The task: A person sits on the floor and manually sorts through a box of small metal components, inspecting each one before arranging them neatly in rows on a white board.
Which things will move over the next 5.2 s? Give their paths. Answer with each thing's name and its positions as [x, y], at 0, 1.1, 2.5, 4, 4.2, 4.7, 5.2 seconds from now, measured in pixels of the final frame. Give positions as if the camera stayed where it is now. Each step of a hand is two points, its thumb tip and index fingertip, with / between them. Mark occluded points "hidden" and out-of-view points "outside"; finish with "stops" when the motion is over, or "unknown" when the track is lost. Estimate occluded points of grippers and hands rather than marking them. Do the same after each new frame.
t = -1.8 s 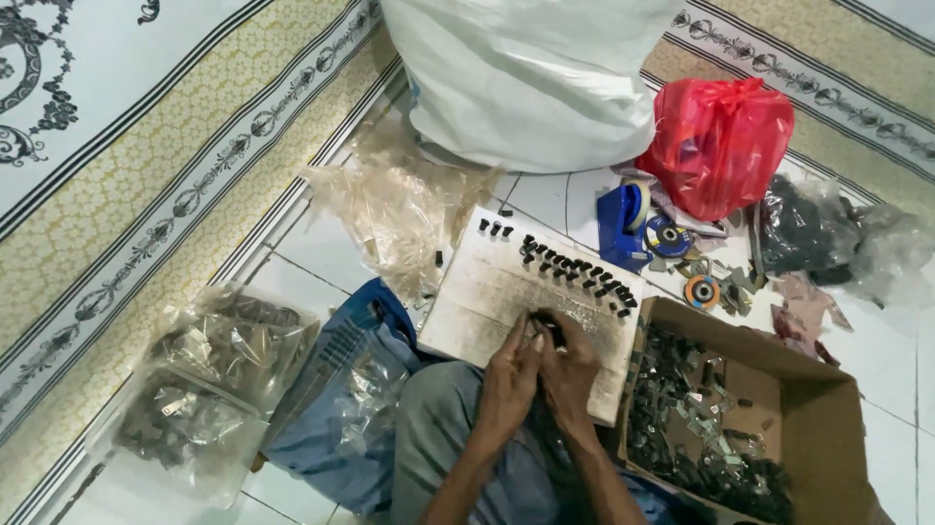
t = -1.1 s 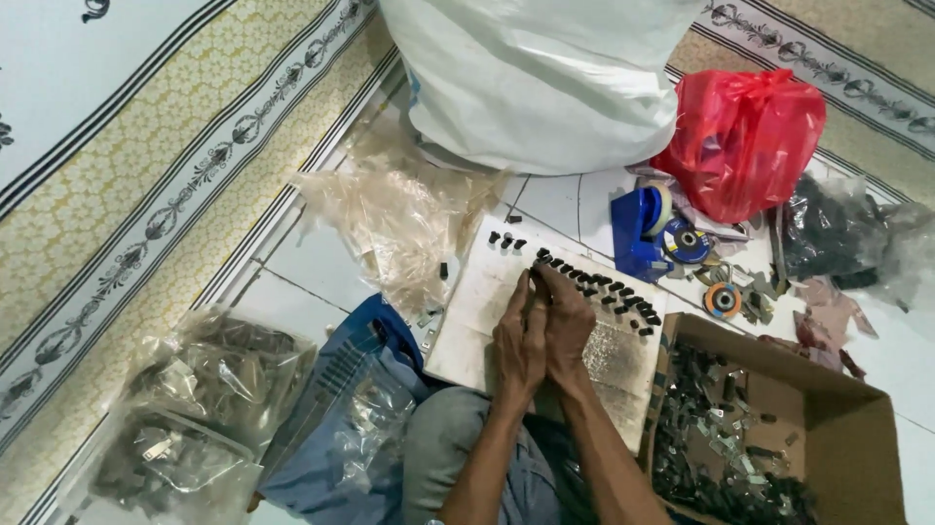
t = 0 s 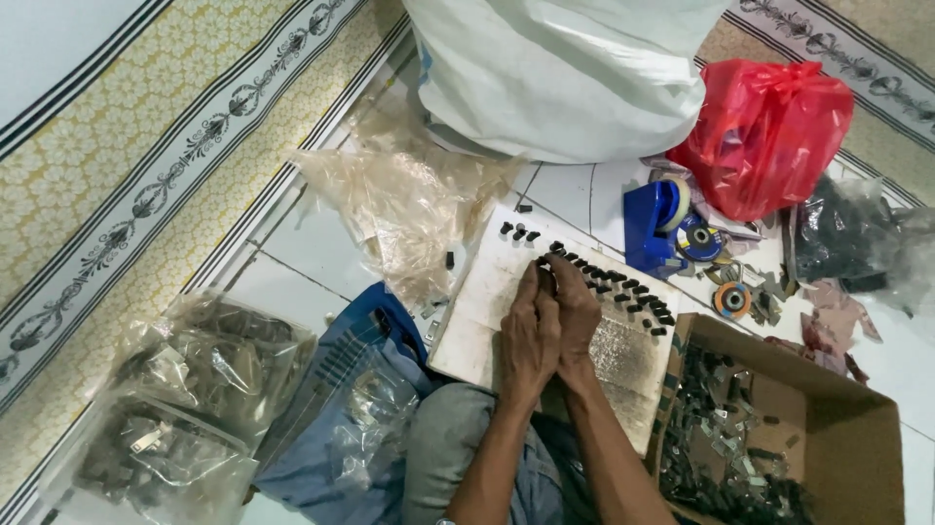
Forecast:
left hand: [544, 295]/[533, 263] [566, 343]/[562, 362] [637, 440]/[643, 422] [653, 441]/[655, 436] [654, 441]/[655, 433] [646, 439]/[647, 429] [646, 439]/[645, 430]
right hand: [542, 273]/[545, 258] [731, 465]/[731, 451] [669, 429]/[673, 408] [652, 445]/[648, 451] [637, 452]/[636, 451] [644, 448]/[650, 440] [631, 452]/[635, 433]

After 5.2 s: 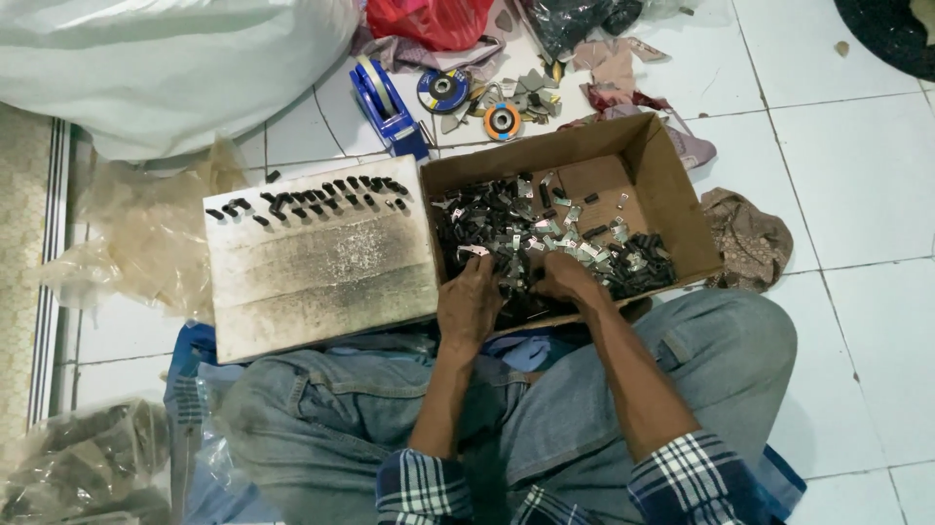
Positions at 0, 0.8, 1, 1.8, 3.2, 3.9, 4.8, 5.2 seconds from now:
small black metal component: hidden hidden hidden [515, 247] [513, 261] [504, 263] [279, 238] [232, 227]
left hand: [495, 278]/[492, 271] [499, 279]/[503, 272] [503, 275]/[501, 262] [505, 265]/[503, 255] [506, 267]/[501, 261] [500, 271]/[500, 261] [293, 262]/[275, 241] [231, 236]/[214, 217]
right hand: [534, 289]/[537, 271] [528, 254]/[524, 242] [530, 247]/[526, 232] [528, 243]/[527, 227] [527, 264]/[516, 259] [519, 273]/[521, 257] [299, 256]/[290, 232] [269, 244]/[247, 219]

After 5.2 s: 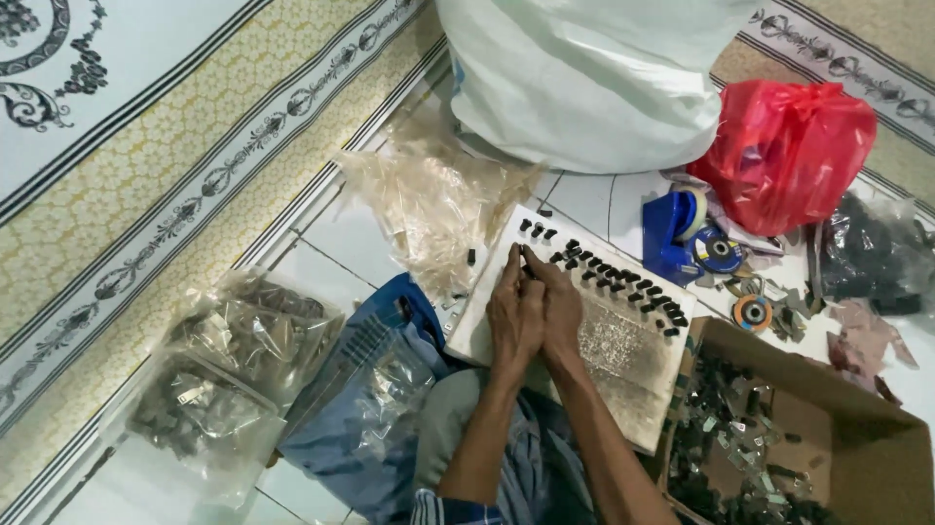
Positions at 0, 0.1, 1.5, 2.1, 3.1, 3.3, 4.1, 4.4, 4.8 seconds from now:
left hand: [544, 276]/[520, 240] [539, 271]/[516, 234] [519, 283]/[506, 263] [543, 329]/[540, 353] [654, 446]/[647, 469] [642, 446]/[635, 463] [666, 465]/[658, 484] [664, 465]/[654, 483] [671, 461]/[661, 484]
right hand: [524, 284]/[521, 251] [522, 280]/[517, 249] [511, 289]/[509, 268] [675, 443]/[666, 426] [677, 464]/[672, 463] [692, 468]/[689, 468] [691, 480]/[692, 482] [710, 465]/[705, 448] [672, 463]/[668, 452]

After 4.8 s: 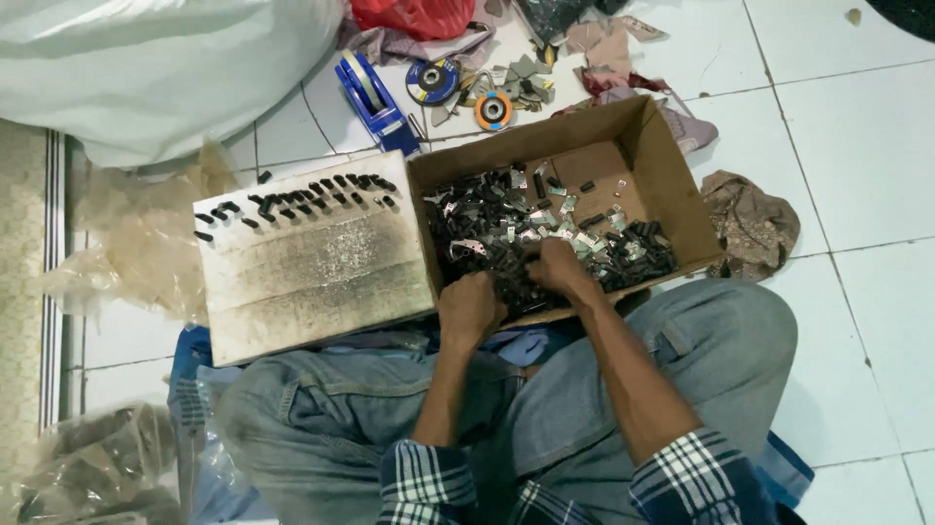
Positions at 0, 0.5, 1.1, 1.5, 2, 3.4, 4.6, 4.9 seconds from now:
left hand: [483, 283]/[484, 306] [484, 277]/[483, 300] [499, 288]/[489, 251] [501, 292]/[495, 260] [498, 289]/[491, 260] [499, 295]/[493, 267] [488, 291]/[483, 278] [483, 254]/[483, 247]
right hand: [526, 271]/[525, 263] [520, 293]/[510, 276] [512, 266]/[508, 261] [512, 257]/[509, 254] [509, 258]/[506, 251] [530, 288]/[520, 280] [592, 232]/[594, 233] [525, 251]/[516, 239]

